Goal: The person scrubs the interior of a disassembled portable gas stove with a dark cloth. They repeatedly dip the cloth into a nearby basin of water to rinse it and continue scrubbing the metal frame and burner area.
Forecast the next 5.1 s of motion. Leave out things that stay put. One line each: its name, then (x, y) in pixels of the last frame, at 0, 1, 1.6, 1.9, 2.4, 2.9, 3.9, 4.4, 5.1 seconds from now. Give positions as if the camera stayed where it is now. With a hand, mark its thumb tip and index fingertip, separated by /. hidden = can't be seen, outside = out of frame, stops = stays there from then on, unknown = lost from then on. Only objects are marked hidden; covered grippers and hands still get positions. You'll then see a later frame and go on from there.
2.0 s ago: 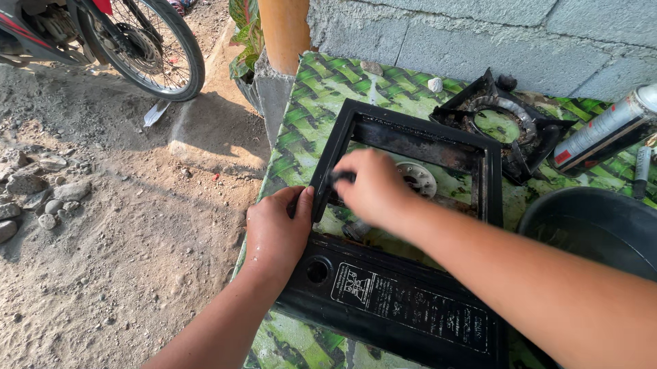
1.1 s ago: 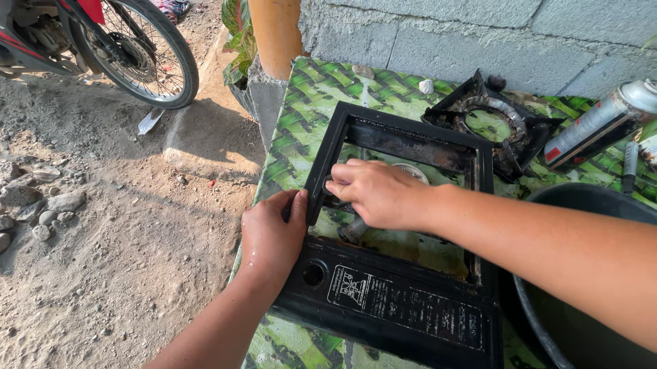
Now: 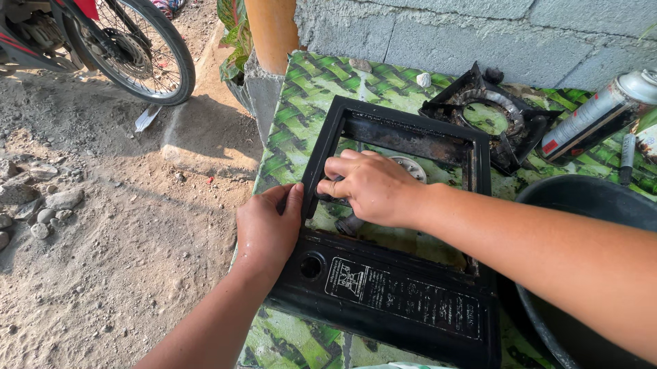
dark cloth: (327, 192) (336, 144) (333, 140) (324, 140) (314, 174) (323, 236) (333, 242) (471, 280) (486, 176)
left hand: (300, 185)/(293, 188) (298, 186)/(292, 190) (274, 178)/(282, 190) (271, 178)/(280, 190) (260, 178)/(276, 187) (248, 177)/(272, 183) (266, 177)/(278, 187) (305, 191)/(286, 185) (330, 155)/(313, 138)
right hand: (347, 195)/(316, 194) (368, 161)/(326, 135) (333, 118)/(337, 116) (315, 150)/(314, 127) (323, 168)/(299, 172) (329, 230)/(309, 234) (352, 238)/(329, 242) (493, 280)/(467, 278) (502, 176)/(477, 171)

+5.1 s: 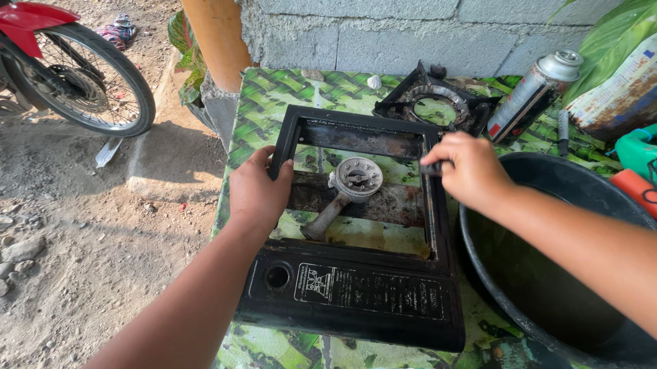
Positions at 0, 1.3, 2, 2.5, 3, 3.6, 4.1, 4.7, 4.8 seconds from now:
dark cloth: (433, 167) (428, 134) (393, 138) (384, 138) (333, 129) (325, 129) (343, 107) (305, 125) (324, 126)
right hand: (447, 165)/(425, 163) (425, 140)/(420, 126) (401, 141)/(397, 135) (393, 134)/(385, 132) (338, 122)/(331, 122) (330, 120)/(323, 120) (341, 118)/(333, 102) (309, 126)/(304, 118) (329, 129)/(324, 122)

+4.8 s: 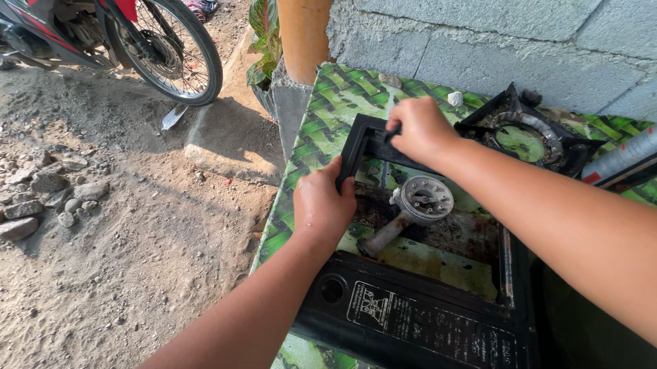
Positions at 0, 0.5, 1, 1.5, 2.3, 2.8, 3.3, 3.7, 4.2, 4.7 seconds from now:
dark cloth: (392, 134) (370, 133) (378, 134) (425, 151) (475, 158) (446, 149) (485, 167) (495, 153) (477, 162) (487, 153)
right hand: (398, 138)/(393, 130) (376, 131)/(370, 124) (389, 131)/(382, 126) (433, 152)/(424, 147) (488, 160)/(480, 156) (460, 151)/(450, 147) (488, 150)/(496, 149) (502, 158)/(498, 149) (482, 174)/(480, 161) (483, 156)/(486, 150)

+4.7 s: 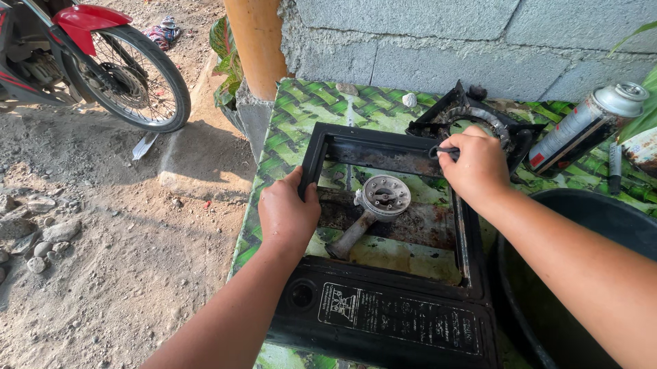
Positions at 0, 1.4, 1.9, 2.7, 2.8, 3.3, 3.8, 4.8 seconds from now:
dark cloth: (443, 153) (397, 154) (414, 151) (339, 131) (340, 100) (394, 127) (449, 154) (444, 189)
right hand: (441, 156)/(443, 150) (404, 153)/(404, 159) (422, 157)/(419, 150) (351, 91)/(338, 86) (353, 81)/(340, 76) (394, 143)/(390, 122) (446, 193)/(452, 167) (457, 219)/(461, 193)

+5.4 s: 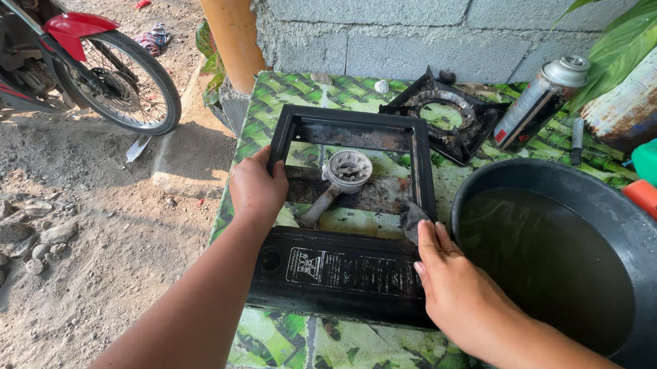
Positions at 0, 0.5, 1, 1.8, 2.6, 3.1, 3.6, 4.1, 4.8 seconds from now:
dark cloth: (415, 222) (416, 239) (358, 224) (416, 226) (333, 224) (383, 239) (280, 238) (361, 239) (341, 251)
right hand: (417, 263)/(424, 217) (370, 275)/(358, 230) (390, 274)/(359, 240) (415, 190)/(401, 174) (350, 281)/(312, 240) (402, 307)/(369, 264) (307, 309)/(271, 269) (392, 298)/(359, 263) (365, 284)/(338, 240)

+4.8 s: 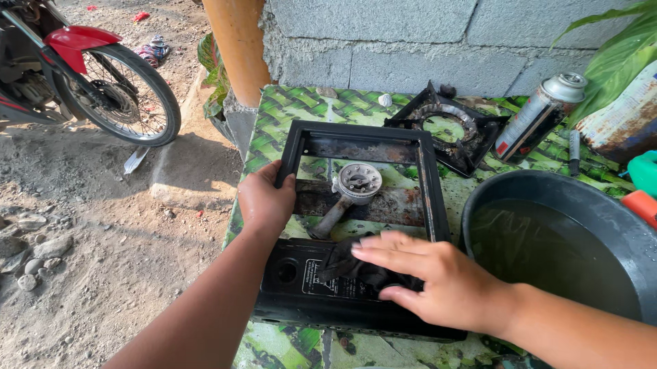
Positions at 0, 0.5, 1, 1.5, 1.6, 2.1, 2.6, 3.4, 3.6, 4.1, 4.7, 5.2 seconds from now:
dark cloth: (359, 264) (296, 273) (331, 271) (365, 270) (371, 269) (458, 212) (526, 197) (528, 213) (502, 225) (519, 227) (497, 226) (517, 213)
left hand: (292, 177)/(277, 162) (296, 179)/(282, 163) (296, 179)/(283, 162) (297, 178)/(282, 164) (296, 180)/(283, 163) (322, 282)/(274, 178) (355, 212)/(314, 159) (440, 262)/(418, 225) (435, 227)/(410, 217) (435, 211)/(417, 214) (428, 216)/(422, 227) (428, 223)/(420, 228)
right hand: (385, 298)/(357, 254) (314, 310)/(298, 252) (349, 300)/(335, 243) (368, 301)/(342, 257) (393, 285)/(370, 253) (456, 196)/(439, 192) (536, 186)/(539, 168) (498, 233)/(505, 208) (500, 230)/(496, 216) (508, 198)/(511, 213) (508, 236)/(500, 213) (524, 185)/(520, 221)

